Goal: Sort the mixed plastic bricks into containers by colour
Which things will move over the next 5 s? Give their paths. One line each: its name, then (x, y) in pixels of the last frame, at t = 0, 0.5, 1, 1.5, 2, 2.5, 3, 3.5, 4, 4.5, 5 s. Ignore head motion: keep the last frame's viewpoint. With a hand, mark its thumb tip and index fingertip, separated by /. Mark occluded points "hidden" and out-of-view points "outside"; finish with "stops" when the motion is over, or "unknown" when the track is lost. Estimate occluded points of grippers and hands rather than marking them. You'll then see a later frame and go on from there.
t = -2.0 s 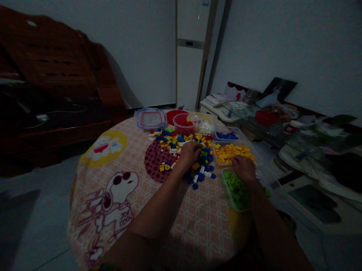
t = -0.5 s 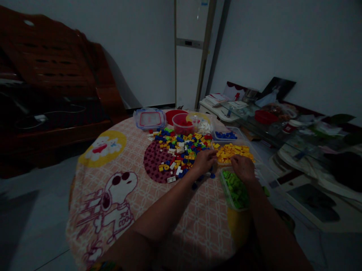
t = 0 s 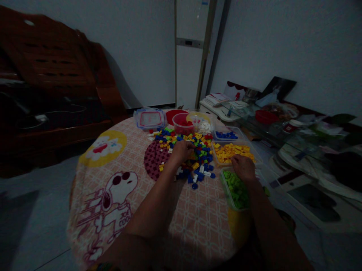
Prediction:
small yellow brick: hidden hidden hidden (193, 147) (219, 153) hidden hidden hidden hidden hidden hidden
left hand: (191, 150)/(194, 149) (189, 159)/(191, 156) (185, 159)/(189, 158) (193, 150)/(193, 151) (220, 160)/(221, 152) (189, 155)/(190, 154) (191, 158)/(191, 154) (190, 158)/(190, 155) (189, 158)/(191, 156) (195, 154)/(195, 153) (215, 158)/(218, 151)
right hand: (232, 158)/(232, 162) (233, 159)/(232, 162) (233, 159)/(232, 162) (233, 158)/(232, 162) (233, 159)/(232, 162) (233, 159)/(232, 162) (224, 161)/(217, 161) (229, 158)/(228, 159) (232, 158)/(232, 163) stops

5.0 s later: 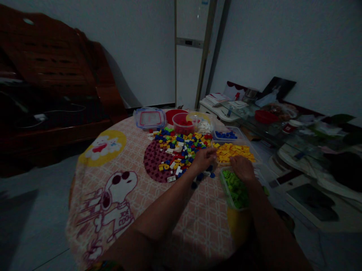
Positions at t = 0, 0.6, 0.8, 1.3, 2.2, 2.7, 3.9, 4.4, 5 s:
left hand: (215, 158)/(218, 151) (185, 148)/(187, 148) (186, 149)/(190, 148) (188, 153)/(191, 152) (190, 154)/(191, 152) (205, 153)/(207, 149) (192, 150)/(194, 148) (209, 155)/(213, 152) (211, 158)/(216, 151)

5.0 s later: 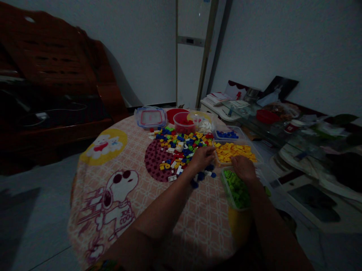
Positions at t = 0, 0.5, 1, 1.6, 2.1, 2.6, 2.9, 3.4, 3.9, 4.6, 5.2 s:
large yellow brick: (196, 165) (196, 165) (196, 165) (196, 165) (196, 165) (196, 165) (196, 165) hidden hidden (200, 160) (218, 161)
small yellow brick: hidden hidden hidden hidden hidden (184, 143) (208, 147) hidden hidden hidden hidden
left hand: (212, 158)/(217, 150) (176, 144)/(178, 143) (180, 147)/(180, 147) (180, 148)/(181, 147) (181, 148)/(183, 147) (182, 144)/(183, 142) (208, 150)/(210, 148) (205, 154)/(209, 151) (197, 167)/(198, 166) (200, 160)/(201, 158) (215, 160)/(219, 158)
right hand: (232, 158)/(233, 164) (233, 158)/(234, 163) (233, 157)/(234, 163) (233, 158)/(233, 164) (232, 157)/(234, 164) (233, 158)/(233, 164) (232, 158)/(234, 163) (232, 157)/(233, 164) (232, 158)/(233, 164) (232, 158)/(233, 164) (220, 162)/(218, 157)

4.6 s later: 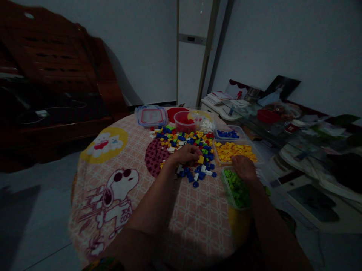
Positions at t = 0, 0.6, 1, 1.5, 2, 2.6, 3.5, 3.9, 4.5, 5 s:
large yellow brick: (201, 160) (219, 160) (221, 161) (222, 160) (223, 158) (222, 159) hidden hidden hidden hidden
left hand: (200, 159)/(201, 157) (216, 160)/(219, 157) (222, 164)/(222, 160) (220, 162)/(222, 159) (221, 160)/(222, 156) (220, 163)/(222, 160) (220, 161)/(221, 154) (222, 162)/(219, 147) (175, 143)/(177, 143) (162, 167)/(166, 160)
right hand: (233, 157)/(233, 163) (221, 161)/(218, 157) (220, 164)/(221, 165) (221, 164)/(221, 164) (223, 162)/(222, 162) (222, 163)/(222, 163) (231, 155)/(226, 151) (223, 161)/(220, 157) (235, 155)/(233, 152) (232, 158)/(230, 155)

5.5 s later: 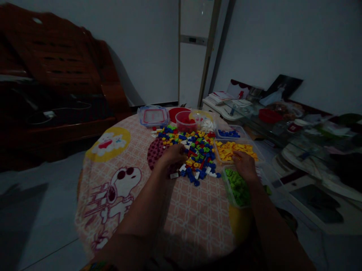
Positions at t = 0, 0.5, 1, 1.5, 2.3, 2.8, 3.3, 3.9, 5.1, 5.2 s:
small yellow brick: hidden hidden hidden hidden hidden hidden (198, 149) (222, 152) hidden hidden
left hand: (184, 159)/(185, 154) (185, 146)/(187, 145) (186, 154)/(190, 153) (196, 150)/(197, 149) (193, 145)/(195, 144) (187, 159)/(190, 156) (200, 149)/(199, 149) (221, 159)/(224, 150) (185, 160)/(189, 159) (184, 159)/(189, 159)

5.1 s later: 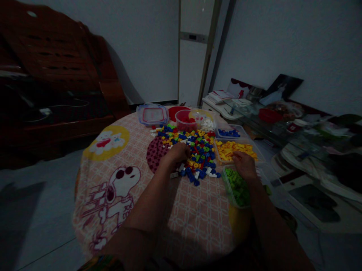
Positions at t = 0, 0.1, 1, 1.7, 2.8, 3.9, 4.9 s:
left hand: (184, 159)/(189, 159) (184, 159)/(189, 159) (222, 162)/(226, 152) (188, 163)/(190, 162) (222, 157)/(222, 152) (185, 150)/(187, 150) (206, 153)/(205, 152)

